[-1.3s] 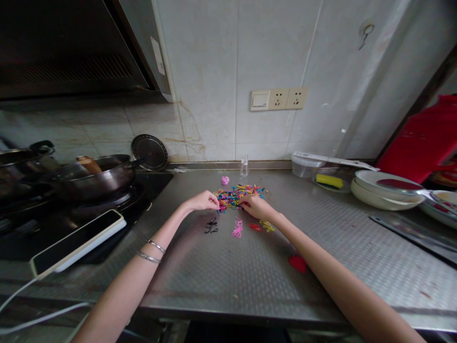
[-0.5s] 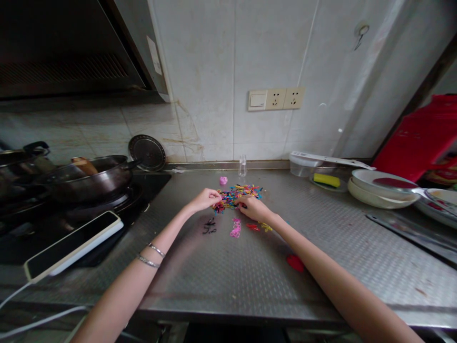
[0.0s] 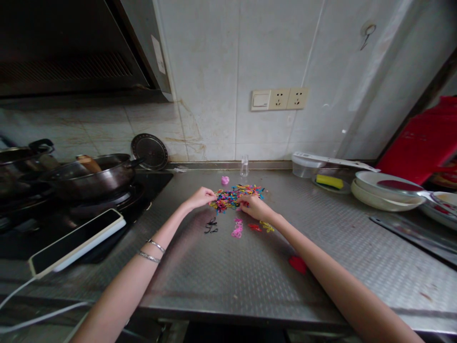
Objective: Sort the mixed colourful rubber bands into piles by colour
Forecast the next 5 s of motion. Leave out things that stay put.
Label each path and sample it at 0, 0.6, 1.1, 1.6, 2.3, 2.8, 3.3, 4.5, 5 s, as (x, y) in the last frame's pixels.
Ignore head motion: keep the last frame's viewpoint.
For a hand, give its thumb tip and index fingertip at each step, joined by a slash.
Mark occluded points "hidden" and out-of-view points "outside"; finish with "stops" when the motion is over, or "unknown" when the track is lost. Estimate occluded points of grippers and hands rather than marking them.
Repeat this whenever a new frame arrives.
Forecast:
blue rubber band: hidden hidden hidden hidden hidden (231, 211) (231, 211) (231, 209) (285, 221)
left hand: (218, 199)/(217, 201) (217, 199)/(217, 202) (217, 200)/(217, 202) (218, 200)/(217, 202) (219, 202)/(217, 207) (219, 202)/(217, 206) (219, 202)/(218, 206) (230, 211)/(232, 213) (281, 221)/(283, 223)
right hand: (244, 205)/(236, 205) (241, 210)/(238, 210) (240, 208)/(237, 210) (242, 207)/(237, 208) (242, 211)/(236, 211) (240, 213)/(236, 213) (241, 210)/(238, 212) (257, 192)/(252, 192) (269, 195)/(264, 193)

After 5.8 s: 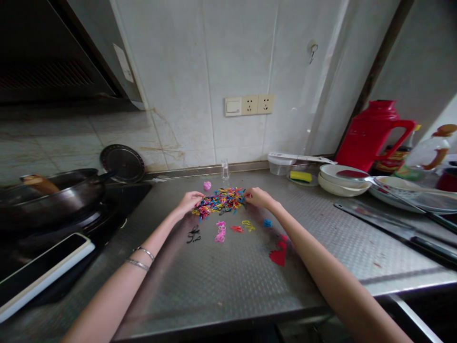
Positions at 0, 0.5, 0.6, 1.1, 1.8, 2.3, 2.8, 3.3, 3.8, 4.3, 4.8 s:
blue rubber band: hidden hidden hidden (244, 194) (260, 213) hidden hidden hidden hidden hidden hidden
blue rubber band: hidden hidden hidden hidden hidden hidden (245, 194) (262, 216) hidden hidden hidden
left hand: (204, 199)/(205, 198) (199, 200)/(202, 198) (199, 201)/(202, 199) (200, 203)/(203, 201) (201, 202)/(203, 202) (201, 203)/(204, 202) (201, 203)/(204, 203) (201, 203)/(204, 202) (199, 211)/(197, 213) (198, 221)/(200, 221) (208, 213)/(208, 216)
right hand: (248, 199)/(244, 198) (243, 198)/(243, 199) (243, 198)/(243, 198) (244, 198)/(240, 195) (266, 215)/(260, 215) (255, 199)/(249, 195) (248, 194)/(242, 189) (271, 214)/(260, 215) (244, 201)/(237, 203) (252, 200)/(245, 199) (256, 198)/(250, 196)

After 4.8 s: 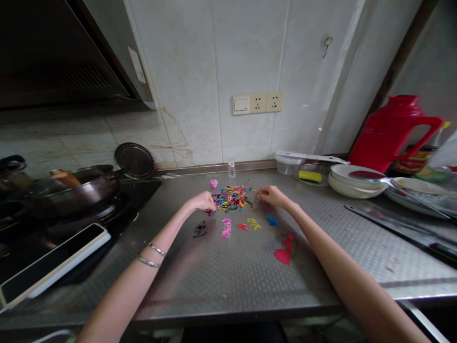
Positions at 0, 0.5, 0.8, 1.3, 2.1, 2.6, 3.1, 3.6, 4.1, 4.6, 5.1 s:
blue rubber band: (214, 210) (270, 214) hidden hidden hidden hidden hidden hidden hidden hidden hidden
black rubber band: hidden hidden hidden hidden hidden hidden (224, 207) (203, 224) hidden hidden hidden
black rubber band: hidden hidden hidden hidden hidden hidden hidden (249, 200) (222, 207) (202, 221) hidden
left hand: (215, 210)/(215, 213) (269, 215)/(271, 216) (266, 209)/(264, 210) (218, 195)/(215, 199) (220, 201)/(220, 203) (227, 209)/(227, 209) (225, 208)/(225, 210) (201, 225)/(201, 225) (200, 204)/(199, 206) (202, 206)/(201, 208) (208, 208)/(206, 209)
right hand: (263, 196)/(257, 195) (265, 196)/(259, 195) (265, 196)/(259, 196) (246, 208)/(237, 208) (265, 204)/(257, 205) (266, 204)/(260, 205) (252, 205)/(246, 200) (254, 203)/(245, 199) (230, 209)/(221, 209) (209, 219)/(201, 221) (251, 204)/(245, 203)

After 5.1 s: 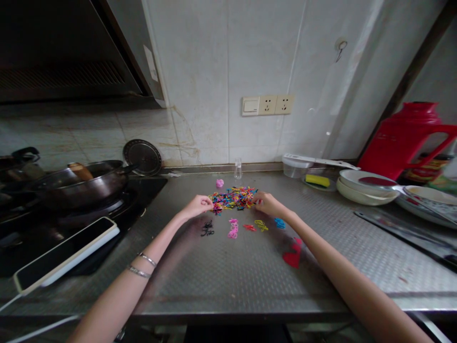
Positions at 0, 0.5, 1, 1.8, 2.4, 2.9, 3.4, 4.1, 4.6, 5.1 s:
yellow rubber band: hidden hidden (256, 201) (255, 208) (257, 215) hidden hidden hidden hidden hidden
red rubber band: hidden hidden hidden hidden hidden (247, 212) (249, 213) (248, 225) hidden hidden
left hand: (216, 207)/(213, 208) (216, 208)/(214, 209) (217, 210)/(214, 211) (217, 210)/(215, 211) (221, 209)/(219, 210) (248, 212)/(246, 212) (249, 211)/(250, 213) (249, 225)/(248, 226) (242, 209)/(241, 212) (233, 202)/(231, 205)
right hand: (257, 206)/(252, 204) (256, 206)/(254, 207) (258, 203)/(254, 202) (258, 209)/(258, 210) (261, 214)/(259, 211) (263, 210)/(260, 212) (264, 208)/(259, 210) (257, 208)/(252, 208) (253, 208)/(252, 208) (258, 208)/(256, 210)

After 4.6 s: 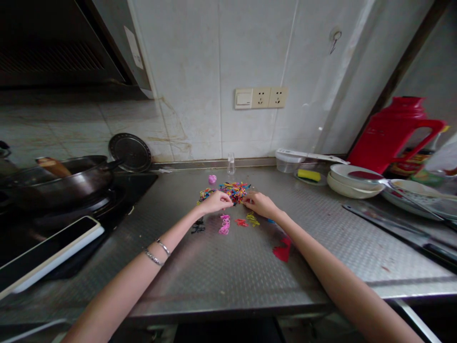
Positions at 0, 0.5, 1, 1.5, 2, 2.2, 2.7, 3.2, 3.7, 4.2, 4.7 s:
yellow rubber band: hidden (247, 202) (251, 212) hidden hidden hidden hidden hidden hidden hidden hidden
yellow rubber band: hidden hidden hidden hidden hidden hidden hidden (252, 199) (252, 210) hidden hidden
left hand: (233, 205)/(232, 207) (224, 198)/(223, 201) (231, 200)/(231, 202) (245, 202)/(246, 202) (242, 201)/(245, 203) (239, 202)/(239, 204) (226, 218)/(225, 219) (215, 203)/(214, 205) (209, 202)/(208, 204) (208, 209)/(209, 208) (200, 215)/(200, 215)
right hand: (245, 203)/(244, 204) (250, 204)/(248, 205) (257, 205)/(253, 208) (258, 202)/(252, 204) (257, 202)/(252, 204) (257, 200)/(252, 201) (249, 200)/(250, 201) (254, 198)/(253, 199) (258, 207)/(254, 209) stops

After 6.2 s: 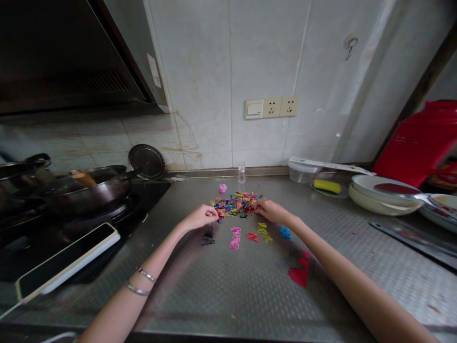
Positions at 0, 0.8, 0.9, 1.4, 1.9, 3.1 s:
left hand: (219, 218)/(219, 221) (220, 217)/(220, 220) (221, 217)/(221, 219) (242, 216)/(243, 217) (252, 214)/(253, 215) (238, 210)/(238, 212)
right hand: (257, 210)/(256, 210) (259, 209)/(257, 212) (258, 213)/(256, 216) (260, 220)/(255, 224) (264, 214)/(259, 218) (259, 208)/(258, 209)

